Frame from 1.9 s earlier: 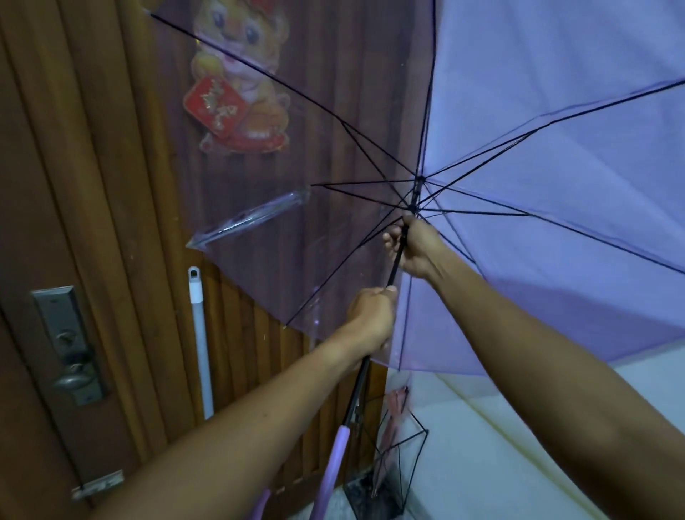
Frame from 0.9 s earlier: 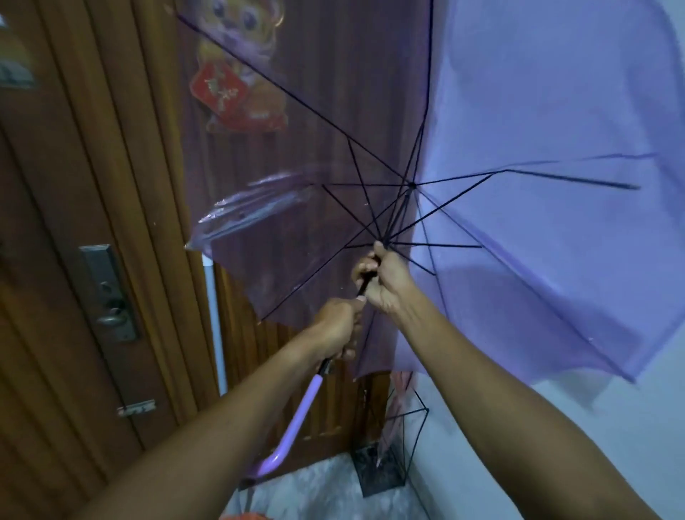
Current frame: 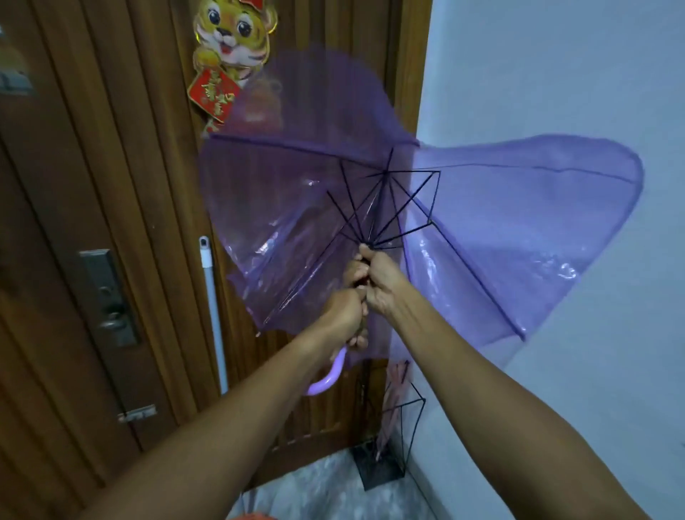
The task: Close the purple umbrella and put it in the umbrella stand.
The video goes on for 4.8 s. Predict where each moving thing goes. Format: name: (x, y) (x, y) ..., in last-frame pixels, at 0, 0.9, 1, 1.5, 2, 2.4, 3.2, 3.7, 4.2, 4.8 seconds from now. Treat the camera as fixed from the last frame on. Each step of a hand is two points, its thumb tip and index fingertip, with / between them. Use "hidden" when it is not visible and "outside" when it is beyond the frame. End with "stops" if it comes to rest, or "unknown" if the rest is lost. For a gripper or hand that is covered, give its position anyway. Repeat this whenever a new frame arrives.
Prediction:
purple umbrella: (383, 209) (380, 247) (380, 250) (390, 263) (381, 259) (396, 249) (385, 244) (363, 245) (369, 232) (334, 292)
left hand: (360, 290)/(362, 310) (338, 321)/(344, 333) (339, 329)/(346, 342) (351, 324)/(362, 341) (341, 303)/(346, 332) (365, 321)/(357, 355) (357, 258)/(331, 254) (380, 241)/(382, 242) (393, 236)/(400, 242) (393, 312)/(379, 270)
right hand: (357, 251)/(363, 260) (354, 285)/(341, 286) (352, 300)/(336, 299) (357, 317)/(333, 309) (375, 299)/(365, 303) (393, 220)/(440, 249) (380, 265)/(383, 249) (375, 277)/(368, 260) (378, 301)/(390, 247) (413, 301)/(387, 297)

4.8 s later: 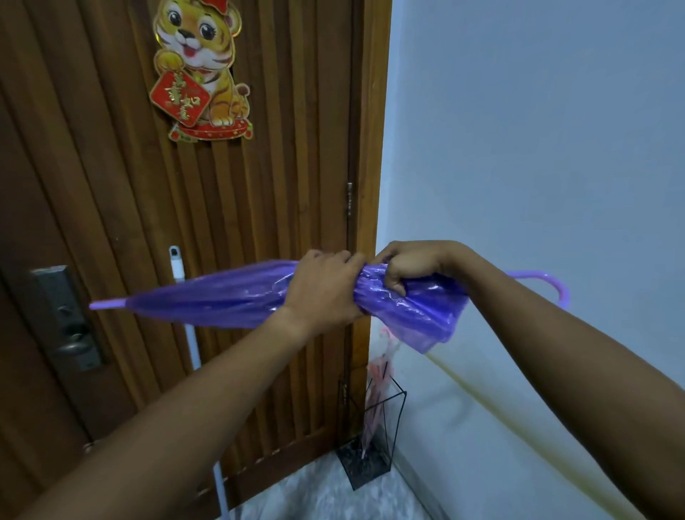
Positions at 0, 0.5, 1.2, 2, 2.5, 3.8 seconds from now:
purple umbrella: (321, 292) (329, 322) (313, 328) (317, 324) (326, 326) (334, 317)
left hand: (380, 307)/(363, 267) (361, 276)/(355, 283) (337, 270)/(338, 283) (316, 254)/(337, 274) (326, 259)/(348, 272) (354, 322)/(351, 311)
right hand: (399, 295)/(372, 293) (380, 216)/(394, 210) (377, 243)/(380, 257) (365, 268)/(372, 276) (350, 259)/(354, 266) (341, 267)/(347, 267)

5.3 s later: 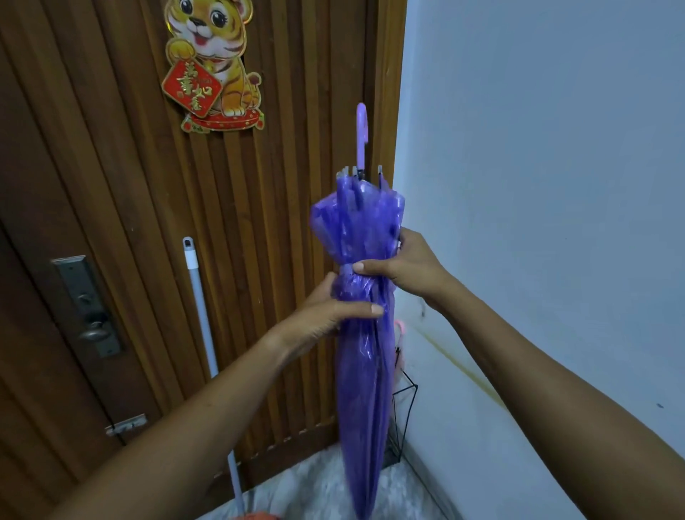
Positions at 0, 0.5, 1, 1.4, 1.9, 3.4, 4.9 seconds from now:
purple umbrella: (363, 316) (331, 321) (336, 324) (341, 329) (353, 316) (360, 301) (360, 315)
left hand: (384, 312)/(370, 276) (350, 308)/(344, 294) (356, 310)/(355, 287) (361, 311)/(376, 308) (391, 311)/(377, 281) (402, 305)/(382, 276) (382, 304)/(404, 315)
right hand: (353, 265)/(363, 234) (351, 265)/(370, 272) (363, 275)/(383, 298) (359, 272)/(361, 276) (346, 280)/(359, 252) (365, 263)/(372, 253) (390, 272)/(384, 272)

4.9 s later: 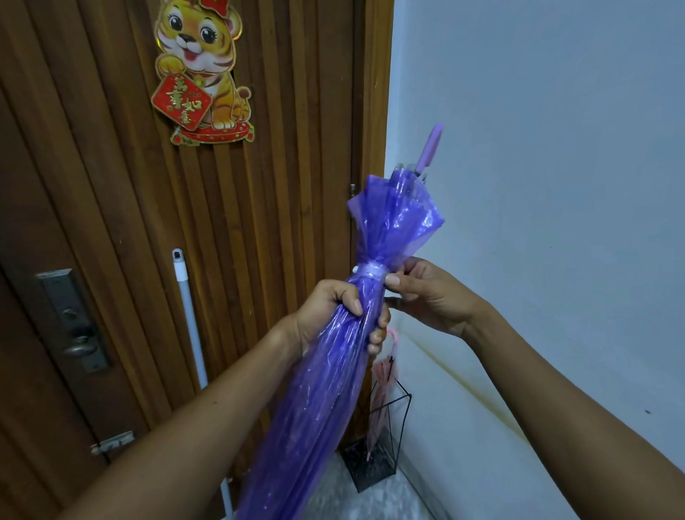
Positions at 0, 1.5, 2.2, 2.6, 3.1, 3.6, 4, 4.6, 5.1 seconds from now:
purple umbrella: (348, 327) (353, 290) (336, 305) (339, 308) (342, 307) (360, 299) (382, 292) (417, 286) (383, 302)
left hand: (368, 315)/(391, 326) (375, 303)/(374, 278) (341, 277)/(356, 302) (339, 256)/(359, 307) (345, 257)/(363, 311) (364, 254)/(376, 305) (386, 248)/(397, 299) (409, 270)/(405, 264) (380, 293)/(377, 294)
right hand: (377, 283)/(372, 283) (363, 265)/(365, 266) (359, 262)/(353, 259) (363, 268)/(360, 266) (359, 267)/(364, 268) (376, 265)/(381, 255) (398, 264)/(399, 249) (419, 270)/(419, 258) (386, 311)/(386, 297)

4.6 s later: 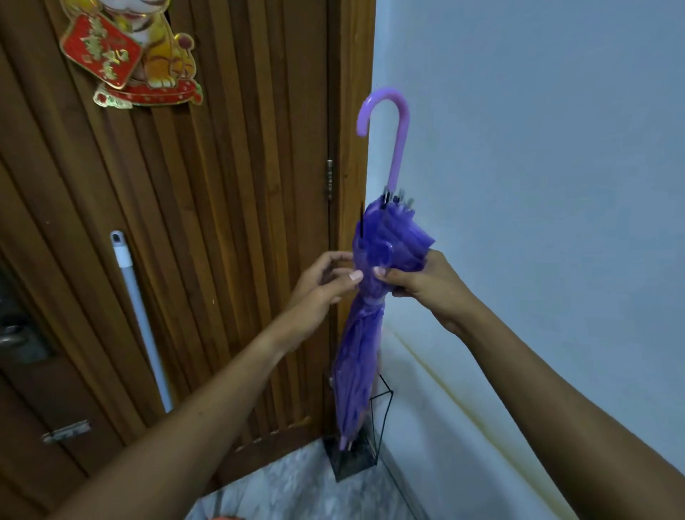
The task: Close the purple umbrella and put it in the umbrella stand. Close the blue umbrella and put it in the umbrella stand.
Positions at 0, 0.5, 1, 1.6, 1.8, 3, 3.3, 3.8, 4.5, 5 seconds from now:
purple umbrella: (372, 292) (355, 298) (348, 359) (346, 354) (341, 353) hidden hidden hidden hidden hidden
left hand: (360, 274)/(360, 263) (351, 288)/(349, 289) (340, 356)/(342, 351) (337, 357)/(337, 355) (325, 370)/(325, 367) unknown
right hand: (375, 273)/(379, 256) (357, 308)/(359, 293) (347, 364)/(354, 358) (343, 360)/(354, 354) (333, 369)/(346, 359) unknown

